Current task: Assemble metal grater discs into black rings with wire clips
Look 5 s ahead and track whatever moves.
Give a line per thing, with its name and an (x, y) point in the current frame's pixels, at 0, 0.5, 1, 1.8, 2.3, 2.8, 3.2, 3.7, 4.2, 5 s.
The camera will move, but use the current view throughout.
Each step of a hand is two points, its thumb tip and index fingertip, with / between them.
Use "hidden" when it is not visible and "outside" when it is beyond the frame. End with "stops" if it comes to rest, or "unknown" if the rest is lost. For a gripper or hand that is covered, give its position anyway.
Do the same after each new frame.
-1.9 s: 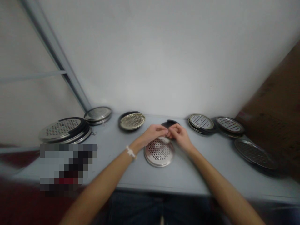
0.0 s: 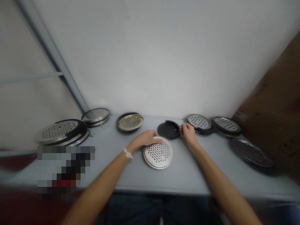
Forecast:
silver perforated grater disc: (158, 153) (160, 131) (163, 131) (163, 130) (165, 131) (165, 131) (165, 130) (164, 134) (169, 126) (169, 130)
black round holder: (169, 130) (172, 128) (175, 128) (175, 127) (176, 126) (176, 124) (175, 126) (173, 132) (180, 126) (169, 127)
left hand: (163, 143)/(158, 140) (153, 126)/(152, 126) (157, 130)/(155, 129) (157, 128)/(154, 126) (160, 128)/(158, 127) (158, 129)/(158, 123) (159, 127)/(158, 122) (160, 129)/(158, 129) (160, 123)/(157, 129) (166, 132)/(163, 124)
right hand: (182, 123)/(180, 127) (177, 128)/(180, 129) (177, 129)/(177, 133) (179, 126)/(178, 129) (176, 125)/(176, 126) (178, 124)/(175, 122) (178, 124)/(175, 122) (176, 125)/(171, 124) (182, 121)/(176, 123) (177, 126)/(179, 132)

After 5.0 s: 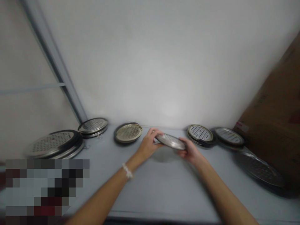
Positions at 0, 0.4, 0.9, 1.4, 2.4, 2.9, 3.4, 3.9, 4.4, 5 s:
silver perforated grater disc: (170, 142) (165, 154) (164, 157) stops
black round holder: (171, 140) (166, 139) (166, 147) (165, 146) (162, 142) stops
small wire clip: hidden hidden hidden hidden (163, 146) (163, 150) (163, 152) (164, 154) stops
left hand: (167, 145)/(164, 135) (162, 137)/(159, 138) (160, 147)/(156, 146) (160, 148)/(157, 147) (167, 149)/(163, 151) (162, 149)/(162, 150) (161, 154)/(163, 154) (160, 154)/(163, 155) (161, 154)/(163, 157) (163, 152)/(165, 153)
right hand: (178, 138)/(181, 144) (176, 136)/(177, 142) (175, 143)/(177, 145) (178, 143)/(176, 140) (162, 146)/(164, 145) (166, 152)/(165, 150) (168, 153)/(164, 154) (169, 155)/(165, 158) (169, 155)/(165, 159) (171, 153)/(168, 154)

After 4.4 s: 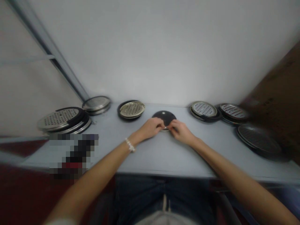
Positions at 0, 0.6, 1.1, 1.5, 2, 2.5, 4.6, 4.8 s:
silver perforated grater disc: (165, 129) (165, 129) (165, 129) (166, 128) (166, 128) (163, 112) (95, 98) (95, 98)
black round holder: (164, 119) (164, 119) (164, 119) (163, 118) (164, 118) (168, 108) (106, 96) (106, 96)
left hand: (163, 128)/(165, 130) (165, 126)/(167, 127) (166, 131)/(168, 127) (166, 130)/(168, 127) (166, 130)/(168, 127) (159, 118)/(161, 112) (111, 103)/(112, 104) (120, 107)/(118, 108)
right hand: (170, 129)/(167, 132) (172, 127)/(169, 128) (174, 126)/(171, 127) (172, 126)/(171, 125) (173, 129)/(172, 129) (175, 126)/(174, 125) (181, 119)/(180, 120) (181, 120)/(180, 120)

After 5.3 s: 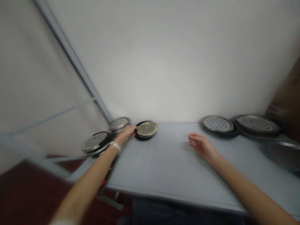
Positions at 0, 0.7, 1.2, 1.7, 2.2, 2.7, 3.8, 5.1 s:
black round holder: (142, 128) (166, 124) (169, 133) (167, 129) (161, 133) stops
gold metal dish: (147, 129) (175, 132) (185, 140) (183, 140) (180, 137) (179, 134) (177, 135) (190, 129)
flat perforated metal insert: hidden (175, 132) (185, 140) (184, 140) (181, 137) (180, 134) (179, 136) (191, 129)
left hand: (139, 128)/(137, 130) (163, 128)/(162, 126) (164, 132)/(162, 130) (169, 132)/(169, 130) (176, 137)/(173, 131) (173, 134)/(171, 123) (173, 134)/(169, 126) (162, 130)/(163, 126)
right hand: (189, 137)/(189, 137) (188, 133)/(189, 135) (191, 135)/(193, 136) (190, 135)/(192, 135) (188, 135)/(191, 136) (190, 134)/(187, 139) (188, 138)/(193, 136) (201, 129)/(207, 133)

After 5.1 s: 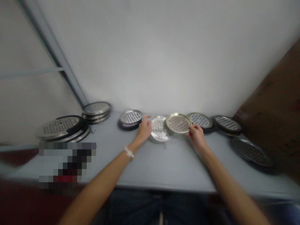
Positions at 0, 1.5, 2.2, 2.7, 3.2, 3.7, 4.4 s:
gold metal dish: (179, 123) (178, 131) stops
silver perforated grater disc: (160, 128) (141, 149) stops
flat perforated metal insert: (179, 124) (178, 132) (199, 165) stops
small wire clip: (165, 147) (165, 147) (165, 147) (165, 145) (166, 146) (168, 138) hidden
left hand: (150, 122)/(151, 117) (151, 130)/(153, 130) (163, 140)/(165, 139) (164, 144)/(162, 145) (164, 145)/(162, 146) (166, 139)/(167, 140) (167, 145)/(167, 147)
right hand: (188, 124)/(191, 128) (180, 135)/(183, 135) (203, 167)/(206, 162) (174, 142)/(172, 143) (175, 141)/(172, 142) (172, 143)/(168, 142) (178, 126)/(179, 128)

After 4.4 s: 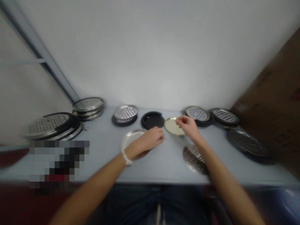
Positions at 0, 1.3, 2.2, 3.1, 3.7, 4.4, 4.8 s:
left hand: (164, 140)/(163, 142) (165, 134)/(166, 131) (164, 130)/(167, 134) (166, 131)/(166, 136) (165, 135)/(166, 134) (164, 132)/(165, 135) (164, 132)/(165, 134)
right hand: (175, 121)/(176, 122) (165, 129)/(166, 130) (165, 128)/(167, 131) (164, 130)/(166, 133) stops

